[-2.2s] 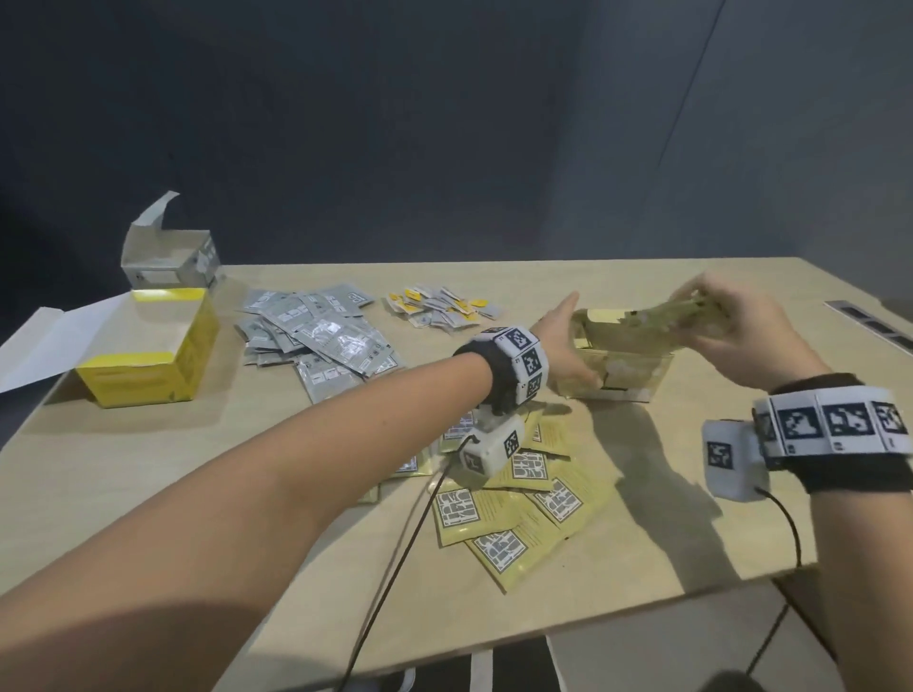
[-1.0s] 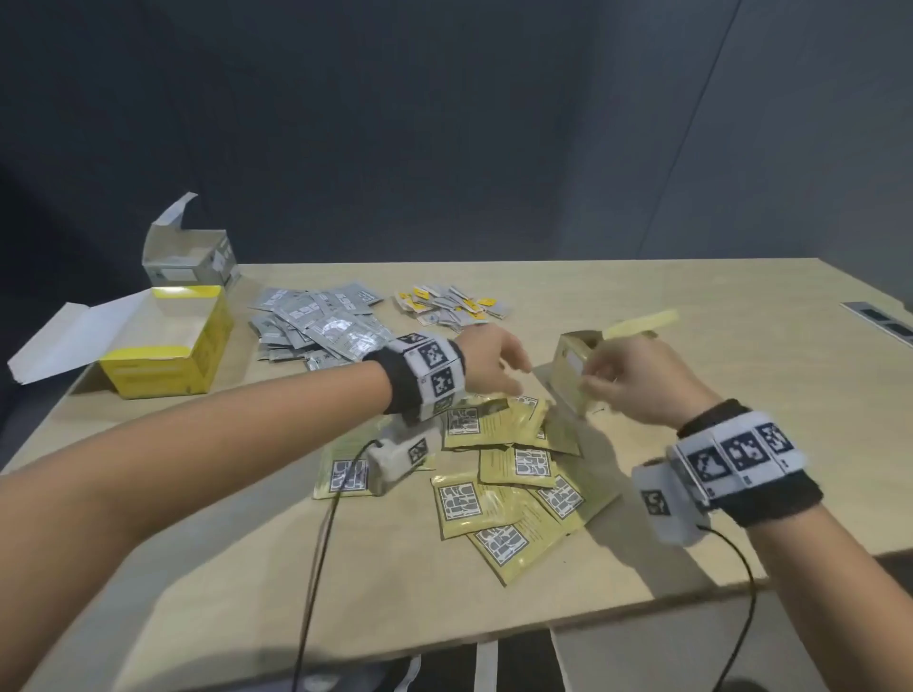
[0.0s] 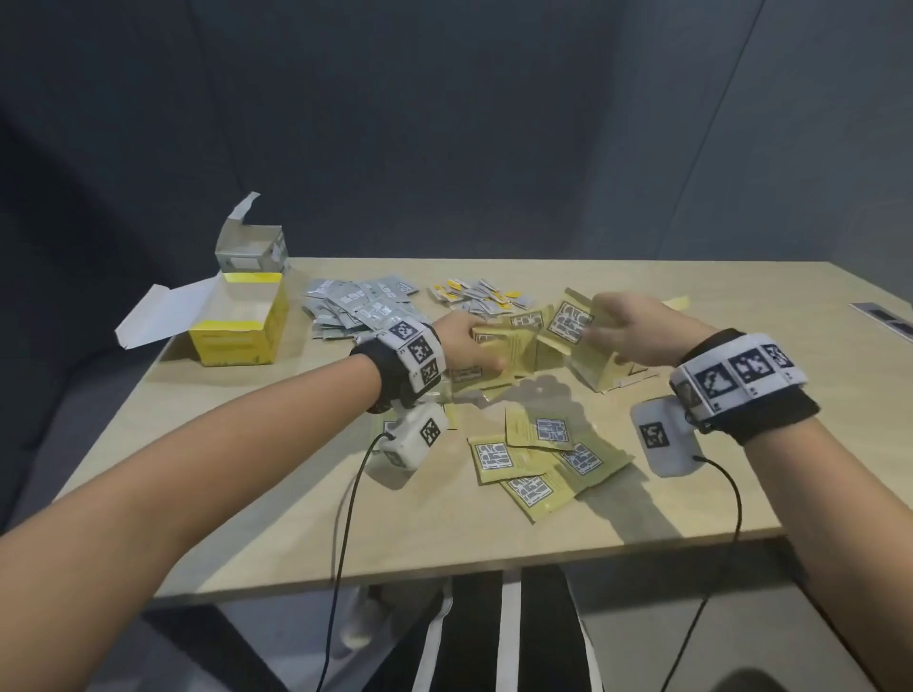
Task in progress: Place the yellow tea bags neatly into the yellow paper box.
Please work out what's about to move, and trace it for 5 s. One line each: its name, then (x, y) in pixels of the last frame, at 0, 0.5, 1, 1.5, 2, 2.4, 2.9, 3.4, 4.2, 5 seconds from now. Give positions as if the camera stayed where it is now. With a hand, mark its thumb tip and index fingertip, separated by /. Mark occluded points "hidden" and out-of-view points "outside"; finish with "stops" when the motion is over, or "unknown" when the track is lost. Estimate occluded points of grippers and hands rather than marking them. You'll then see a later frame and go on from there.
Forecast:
pale yellow paper box: (611, 364) (611, 364) (611, 364) (611, 364) (611, 364) (611, 364) (611, 364) (611, 364) (625, 354) (583, 361)
stack of yellow tea sachets: (525, 338) (502, 298) (472, 310) (464, 308) (476, 308) (480, 307) (512, 298) (630, 265) (673, 305) (607, 294)
left hand: (511, 368)/(493, 343) (485, 303)/(477, 313) (470, 273)/(493, 295) (502, 301)/(509, 300) (509, 256)/(519, 289) (489, 290)/(509, 297) (512, 290)/(531, 289) (620, 268)/(628, 298) (585, 360)/(610, 340) (563, 363)/(599, 330)
right hand: (580, 326)/(587, 330) (549, 296)/(543, 284) (507, 316)/(521, 297) (463, 379)/(498, 241) (462, 351)/(474, 280) (470, 358)/(485, 279) (518, 327)/(511, 284) (622, 294)/(627, 262) (666, 332)/(674, 325) (599, 311)/(610, 299)

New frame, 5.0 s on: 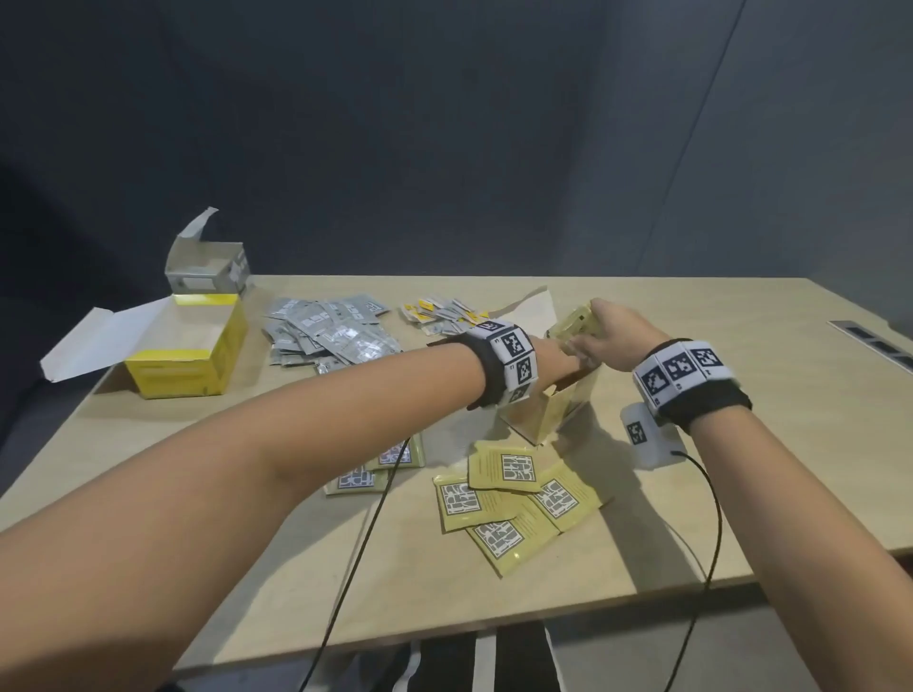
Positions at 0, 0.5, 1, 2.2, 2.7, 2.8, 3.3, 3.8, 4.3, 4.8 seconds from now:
pale yellow paper box: (551, 401) (544, 400) (541, 403) (522, 403) stops
stack of yellow tea sachets: (575, 330) (561, 344) (551, 380) hidden hidden hidden hidden hidden hidden hidden
stack of yellow tea sachets: (511, 501) (511, 501) (511, 501) (494, 491) (496, 514) (496, 514) (445, 429) (461, 456) (396, 301) (245, 324)
left hand: (536, 393)/(575, 356) (519, 417)/(547, 380) (513, 444)/(550, 344) (485, 452)/(476, 427) (478, 511)/(484, 464) (477, 506)/(475, 469) (431, 427)/(436, 416) (427, 440)/(448, 451) (434, 339)/(433, 287) (260, 327)/(245, 265)
right hand: (574, 336)/(586, 323) (553, 349)/(571, 323) (562, 354)/(555, 350) (496, 531)/(530, 473) (478, 541)/(519, 483) (478, 544)/(518, 485) (482, 540)/(510, 484) (456, 466)/(467, 419) (410, 308)/(396, 314) (370, 467)/(355, 419)

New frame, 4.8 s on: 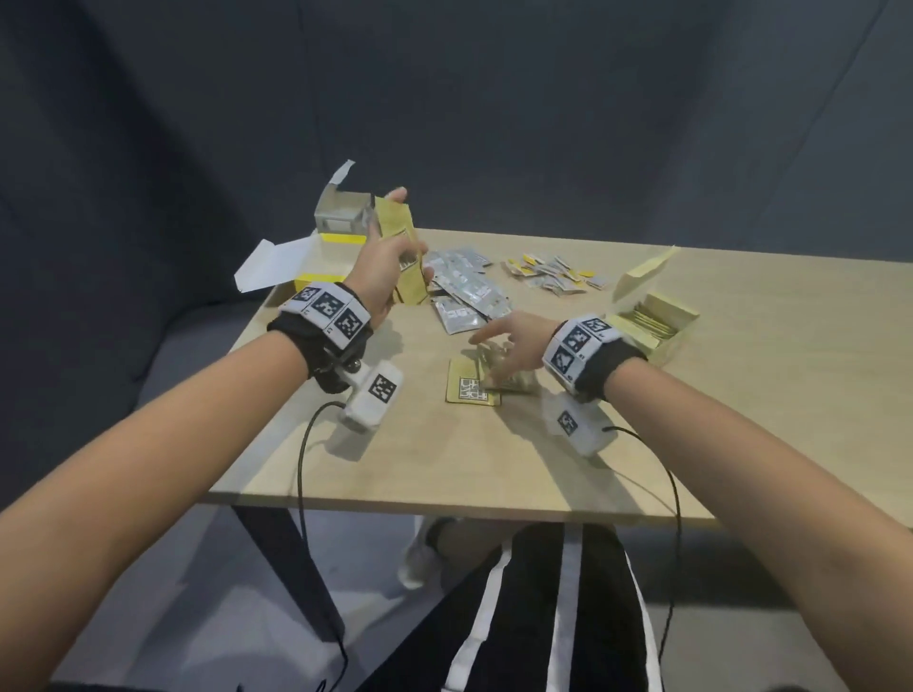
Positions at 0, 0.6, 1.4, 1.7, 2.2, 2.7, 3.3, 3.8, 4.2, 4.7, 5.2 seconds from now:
pale yellow paper box: (655, 327) (655, 327) (655, 327) (655, 327) (655, 327) (655, 327) (655, 327) (655, 327) (676, 336) (670, 341) (666, 342)
stack of yellow tea sachets: (402, 250) (398, 281) (450, 223) (436, 267) (447, 268) (483, 299) (619, 228) (713, 248) (706, 280) (671, 300) (667, 307)
left hand: (415, 253)/(410, 199) (423, 264)/(416, 254) (499, 234)/(476, 198) (437, 199)/(443, 212) (451, 275)/(471, 247) (509, 238)/(522, 282) (603, 269)/(607, 259) (696, 317)/(681, 205) (653, 350)/(654, 328) (637, 356)/(651, 325) (625, 358)/(647, 331)
right hand: (488, 383)/(473, 346) (475, 387)/(481, 358) (491, 255)/(484, 263) (500, 239)/(501, 251) (452, 305)/(479, 211) (473, 343)/(471, 263) (628, 241)/(610, 213) (713, 237)/(702, 257) (708, 279)/(730, 279) (696, 282)/(693, 276) (685, 287)/(696, 293)

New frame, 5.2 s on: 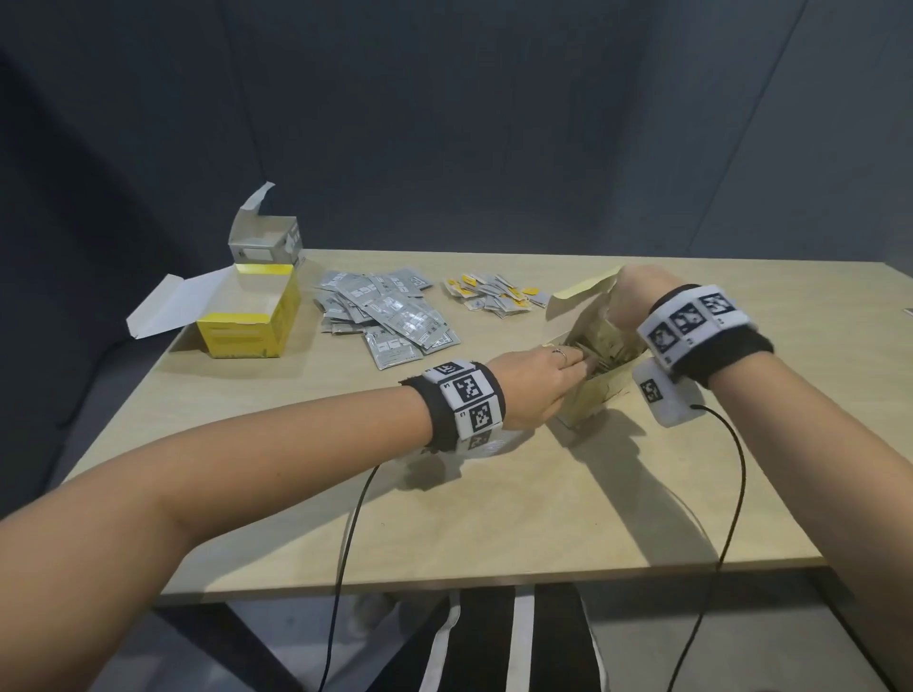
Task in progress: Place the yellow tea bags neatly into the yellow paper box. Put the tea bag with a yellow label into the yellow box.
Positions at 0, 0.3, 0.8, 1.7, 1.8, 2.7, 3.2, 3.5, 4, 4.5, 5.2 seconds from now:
pale yellow paper box: (593, 381) (608, 367) (616, 376) (587, 371) (584, 371) (573, 380) (580, 395) (579, 397) (573, 393) (577, 394) (695, 356)
stack of yellow tea sachets: (601, 334) (619, 313) (633, 322) (605, 340) (605, 340) hidden hidden hidden hidden hidden hidden
left hand: (562, 389)/(585, 358) (596, 403)/(586, 364) (607, 427)/(602, 362) (577, 408)/(598, 307) (578, 417)/(605, 299) (548, 339)/(560, 296) (561, 382)/(568, 352) (555, 376)/(566, 355) (538, 365)/(557, 355) (550, 391)/(576, 375) (494, 403)/(509, 388)
right hand: (620, 309)/(631, 315) (632, 301)/(638, 298) (637, 307)/(637, 299) (617, 296)/(624, 302) (623, 310)/(617, 311) (614, 316)/(594, 293) (625, 394)/(602, 349) (625, 389)/(613, 363) (623, 404)/(610, 370) (616, 402)/(614, 384) (707, 360)/(700, 331)

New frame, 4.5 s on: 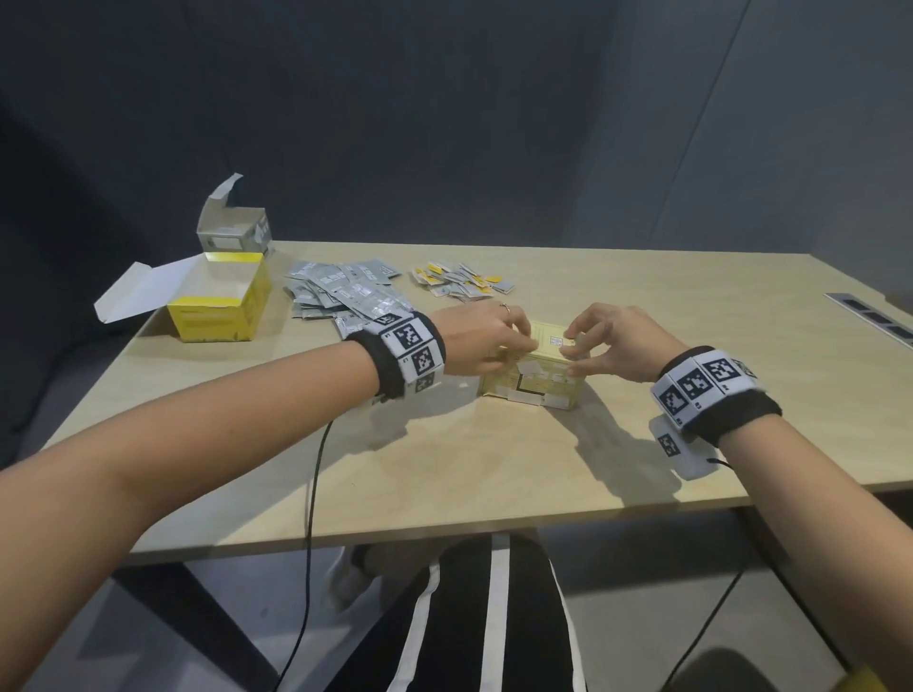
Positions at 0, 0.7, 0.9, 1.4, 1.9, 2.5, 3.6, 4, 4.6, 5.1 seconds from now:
pale yellow paper box: (534, 368) (641, 334) (668, 335) stops
bright yellow box with white lid: (220, 298) (220, 298) (220, 298) (227, 285) (418, 343) (405, 358) stops
bunch of yellow-label tea bags: (461, 280) (461, 280) (461, 280) (461, 280) (461, 280) (456, 269) (471, 294) (457, 304) (508, 348) (541, 386)
left hand: (506, 362)/(530, 348) (456, 374)/(470, 362) (423, 373)/(432, 360) (254, 314)/(233, 314) (397, 363)/(406, 339) (419, 251)/(422, 250) (438, 285)/(445, 278) (410, 281)/(413, 273) (434, 301)/(438, 290) (520, 408)/(519, 397)
right hand: (565, 371)/(564, 356) (647, 333)/(641, 309) (585, 328)/(597, 296) (501, 416)/(501, 370) (480, 336)/(481, 328) (492, 269)/(496, 273) (496, 320)/(494, 310) (441, 316)/(439, 281) (501, 365)/(491, 339) (558, 415)/(543, 376)

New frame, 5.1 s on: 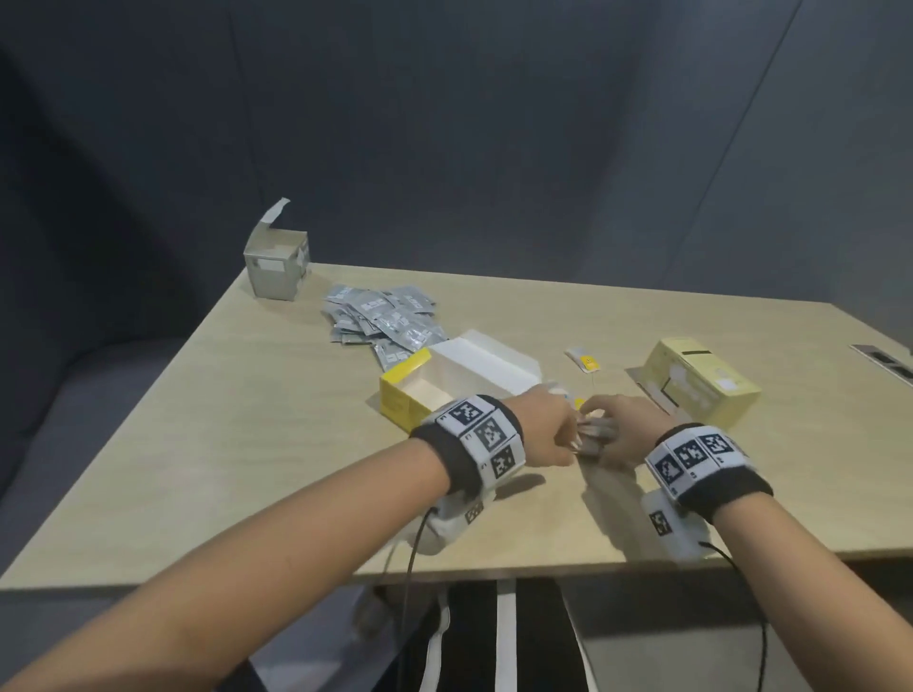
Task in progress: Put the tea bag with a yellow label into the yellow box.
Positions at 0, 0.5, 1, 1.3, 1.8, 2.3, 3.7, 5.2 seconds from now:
bright yellow box with white lid: (435, 387) (440, 390) (414, 421) (325, 425) (322, 407) (302, 397) stops
bunch of yellow-label tea bags: (588, 428) (587, 409) (549, 406) (528, 413) (521, 437) (487, 441) stops
tea bag with yellow label: hidden hidden hidden hidden hidden (495, 348) (435, 382) (387, 328)
left hand: (569, 450)/(565, 437) (422, 399)/(453, 379) (377, 449)/(405, 441) (364, 426)/(374, 415) (330, 403)/(377, 392) (514, 396)/(489, 341) (437, 377)/(433, 379) (380, 308)/(378, 318)
right hand: (600, 457)/(583, 416) (599, 385)/(596, 382) (530, 381)/(532, 383) (499, 403)/(495, 388) (521, 417)/(510, 379) (495, 354)/(506, 337) (443, 372)/(455, 369) (392, 324)/(396, 310)

